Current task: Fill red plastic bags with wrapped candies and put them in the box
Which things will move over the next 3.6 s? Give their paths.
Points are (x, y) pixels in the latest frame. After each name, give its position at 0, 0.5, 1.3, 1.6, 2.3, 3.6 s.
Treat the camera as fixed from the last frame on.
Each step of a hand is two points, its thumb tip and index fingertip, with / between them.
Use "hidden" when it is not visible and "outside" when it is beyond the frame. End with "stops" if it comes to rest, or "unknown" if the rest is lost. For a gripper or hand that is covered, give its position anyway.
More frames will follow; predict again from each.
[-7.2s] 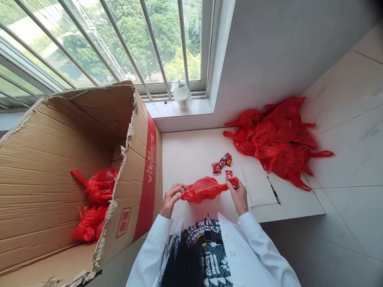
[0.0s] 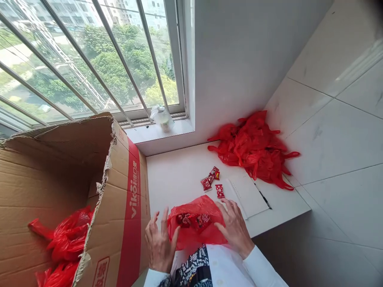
red plastic bag: (196, 222) (192, 219) (195, 210) (200, 203) (197, 198) (199, 202)
small red and yellow wrapped candy: (217, 175) (217, 175) (217, 175) (217, 175) (217, 175) (230, 185)
left hand: (175, 226)/(167, 209) (172, 219)/(169, 223) (177, 238)/(175, 238) (185, 215)/(173, 200) (181, 219)/(179, 208) (185, 220)/(175, 206)
right hand: (222, 223)/(215, 206) (214, 197)/(212, 196) (222, 205)/(218, 202) (226, 184)/(223, 181) (219, 189)/(214, 183) (228, 187)/(228, 187)

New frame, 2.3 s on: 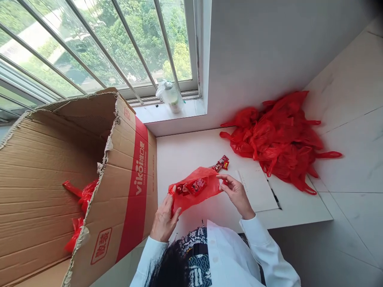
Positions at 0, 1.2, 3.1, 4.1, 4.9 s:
red plastic bag: (195, 189) (196, 194) (197, 211) (185, 210) (186, 203)
small red and yellow wrapped candy: (226, 165) (236, 178) hidden (223, 169) (223, 169)
left hand: (177, 207)/(177, 195) (179, 210)/(172, 193) (178, 228)/(177, 207) (163, 235)/(161, 232) (193, 212)/(190, 192)
right hand: (221, 184)/(217, 176) (233, 180)/(233, 179) (203, 207)/(200, 205) (224, 186)/(219, 187) (196, 209)/(194, 211)

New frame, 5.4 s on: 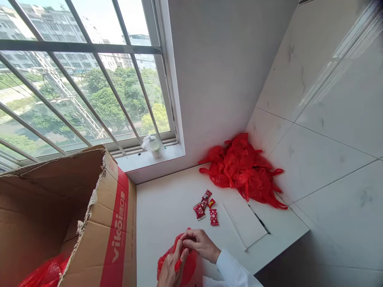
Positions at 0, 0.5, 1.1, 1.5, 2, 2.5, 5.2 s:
red plastic bag: (178, 260) (184, 256) (185, 266) (186, 273) (182, 279) (180, 281) hidden
left hand: (185, 248)/(190, 248) (184, 263)/(178, 264) (183, 269)/(188, 262) (173, 263)/(181, 253) (174, 269)/(176, 275) outside unknown
right hand: (184, 243)/(179, 246) (195, 264)/(190, 267) (190, 252)/(182, 257) (182, 261)/(171, 261) (184, 274)/(187, 265) (191, 248)/(201, 251) (219, 184)/(217, 180)

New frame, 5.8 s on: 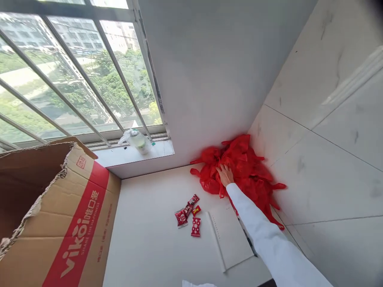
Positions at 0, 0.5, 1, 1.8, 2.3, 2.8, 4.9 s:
red plastic bag: hidden (221, 193) (154, 286) (150, 281) (154, 281) (149, 286) (159, 271)
right hand: (223, 173)/(217, 168) (222, 185)/(223, 185) (162, 270)/(164, 272) (160, 274)/(157, 267) (177, 253)/(178, 250) (173, 279)/(168, 283) (152, 255)/(156, 247)

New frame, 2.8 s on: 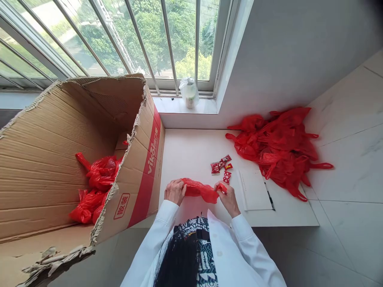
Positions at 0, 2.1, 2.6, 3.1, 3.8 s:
left hand: (186, 184)/(186, 191) (182, 200)/(188, 179) (182, 201)/(187, 179) (182, 200)/(185, 177) (180, 206)/(186, 181)
right hand: (218, 190)/(215, 192) (192, 179)/(194, 175) unknown

